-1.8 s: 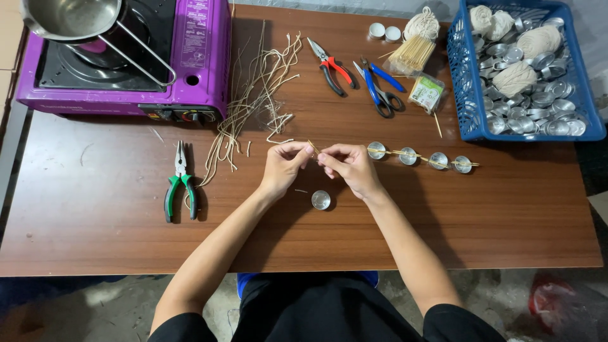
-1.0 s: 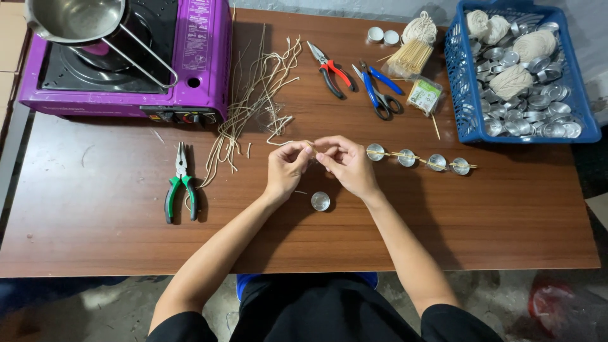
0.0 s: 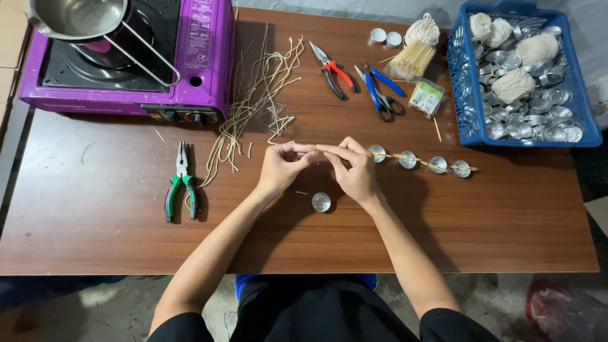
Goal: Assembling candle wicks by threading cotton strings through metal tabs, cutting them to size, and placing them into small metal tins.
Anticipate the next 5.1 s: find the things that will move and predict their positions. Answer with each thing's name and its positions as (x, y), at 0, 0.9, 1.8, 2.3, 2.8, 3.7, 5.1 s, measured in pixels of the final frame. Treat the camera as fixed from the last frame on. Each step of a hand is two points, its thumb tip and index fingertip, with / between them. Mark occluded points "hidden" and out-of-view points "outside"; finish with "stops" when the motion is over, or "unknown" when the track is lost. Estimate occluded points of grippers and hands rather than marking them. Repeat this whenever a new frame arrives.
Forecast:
short wooden toothpick bundle: (313, 147) (316, 160) (318, 151) (323, 148) (323, 148) (315, 161) (299, 138)
blue-handled wire cutters: (376, 82) (376, 82) (376, 82) (376, 82) (376, 82) (376, 82) (351, 134)
left hand: (318, 155)/(314, 149) (307, 150)/(307, 153) (312, 153)/(305, 144) (308, 150)/(290, 131) (306, 148)/(287, 134) (314, 156)/(315, 156) (295, 132)/(292, 129)
right hand: (327, 151)/(318, 147) (323, 163)/(317, 158) (325, 153)/(317, 150) (328, 153)/(320, 149) (329, 150)/(322, 148) (319, 160)/(316, 164) (349, 155)/(353, 130)

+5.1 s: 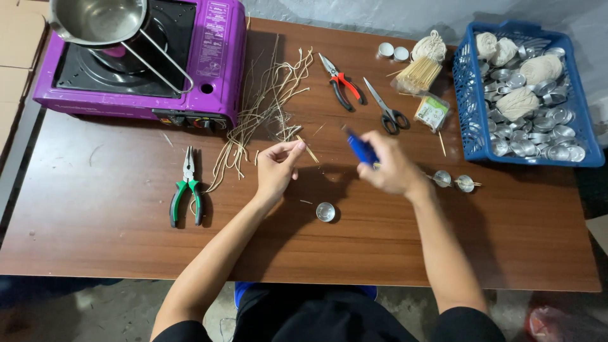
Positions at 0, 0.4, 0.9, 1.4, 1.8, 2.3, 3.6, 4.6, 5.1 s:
short wooden toothpick bundle: (308, 149) (311, 151) (309, 151) (307, 149) (285, 140) (280, 139) (315, 156) (292, 138) (301, 144)
blue-handled wire cutters: (360, 148) (331, 164) (330, 163) (333, 158) (338, 143) (331, 135) stops
left hand: (304, 144)/(301, 140) (308, 146)/(306, 142) (305, 145)/(305, 142) (304, 143)/(303, 139) (282, 133)/(283, 133) (277, 132)/(280, 132) (312, 153)/(312, 153) (294, 142)/(297, 139) (300, 146)/(299, 138)
right hand: (357, 169)/(361, 143) (334, 188)/(334, 161) (327, 176)/(330, 165) (330, 166)/(332, 154) (339, 155)/(348, 142) (329, 151)/(339, 123) (317, 158)/(318, 155) (342, 98)/(351, 86) (339, 90)/(349, 88)

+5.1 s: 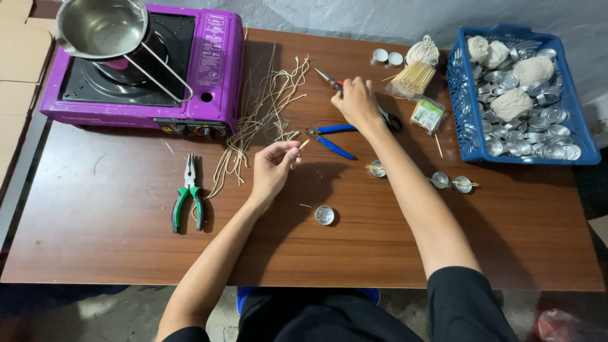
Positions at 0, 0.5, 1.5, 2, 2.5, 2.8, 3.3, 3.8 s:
red and black needle-nose pliers: (339, 88) (340, 150) (333, 171) stops
left hand: (299, 149)/(298, 141) (303, 153)/(301, 139) (306, 154)/(301, 139) stops
right hand: (336, 94)/(346, 92) (353, 149)/(353, 162) (334, 183)/(342, 178) (334, 182)/(342, 177) (331, 182)/(337, 174) (336, 183)/(343, 175) stops

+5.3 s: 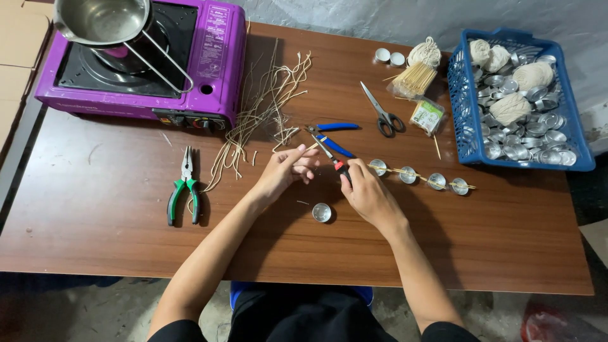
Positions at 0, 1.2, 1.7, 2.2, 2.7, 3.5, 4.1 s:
red and black needle-nose pliers: (339, 166) (328, 169) stops
left hand: (306, 146)/(316, 150) (310, 149)/(304, 143) stops
right hand: (339, 177)/(345, 169) (330, 181)/(337, 177) (328, 182)/(334, 177) (328, 181)/(335, 175) (327, 178)/(336, 177) (329, 181)/(336, 178) (323, 178)/(332, 176)

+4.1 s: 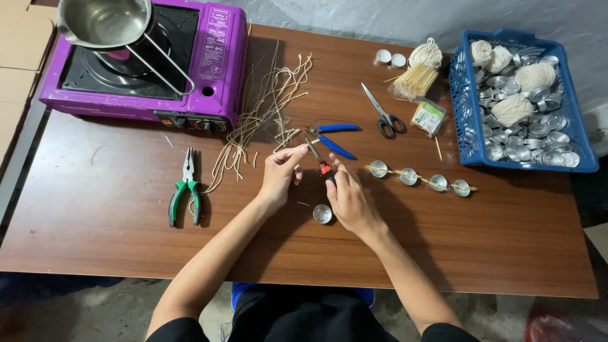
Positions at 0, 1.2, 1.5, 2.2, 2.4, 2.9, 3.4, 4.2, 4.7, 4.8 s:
short wooden toothpick bundle: (308, 145) (309, 147) (310, 147) (310, 148) (310, 148) (311, 149) (281, 142) (280, 139) (272, 134) (269, 134)
red and black needle-nose pliers: (326, 170) (327, 169) (327, 169) (328, 169) (326, 169) (328, 169) (352, 125) (343, 93) stops
left hand: (306, 148)/(308, 146) (308, 150)/(308, 150) (309, 152)/(310, 150) (310, 152)/(310, 150) (309, 152)/(308, 149) (311, 151)/(311, 150) (284, 140)/(286, 146) (282, 139)/(284, 144) (272, 136)/(275, 138) (270, 134)/(272, 137)
right hand: (323, 179)/(332, 177) (326, 181)/(336, 181) (329, 182)/(338, 182) (329, 182)/(339, 180) (325, 181)/(334, 180) (328, 183)/(337, 182) (351, 139)/(363, 131) (340, 114)/(339, 111) (320, 119)/(324, 117) (321, 118)/(325, 116)

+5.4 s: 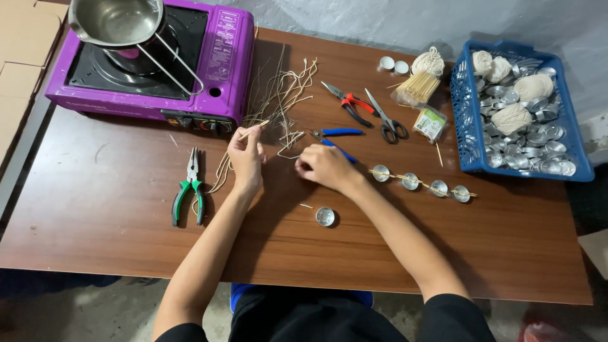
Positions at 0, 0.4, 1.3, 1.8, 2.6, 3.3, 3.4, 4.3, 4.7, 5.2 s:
short wooden toothpick bundle: (255, 129) (255, 128) (257, 128) (255, 128) (291, 143) (317, 167) (318, 166) (333, 165) (330, 175) (329, 178)
blue-handled wire cutters: (335, 139) (333, 137) (327, 111) (333, 116) stops
left hand: (257, 129)/(259, 134) (257, 128)/(259, 132) (257, 131)/(260, 135) (255, 129)/(259, 132) (293, 143)/(292, 147) (326, 171)/(325, 165) (327, 170)/(326, 165) (322, 168)/(324, 163) (325, 181)/(325, 176) (327, 185)/(326, 179)
right hand: (300, 170)/(302, 166) (317, 145)/(317, 143) (319, 126)/(331, 112) (294, 173)/(302, 169) (312, 155)/(312, 144) (328, 168)/(328, 167) (329, 171)/(328, 169) (341, 162)/(340, 161) (331, 172)/(330, 169) (332, 179)/(331, 177)

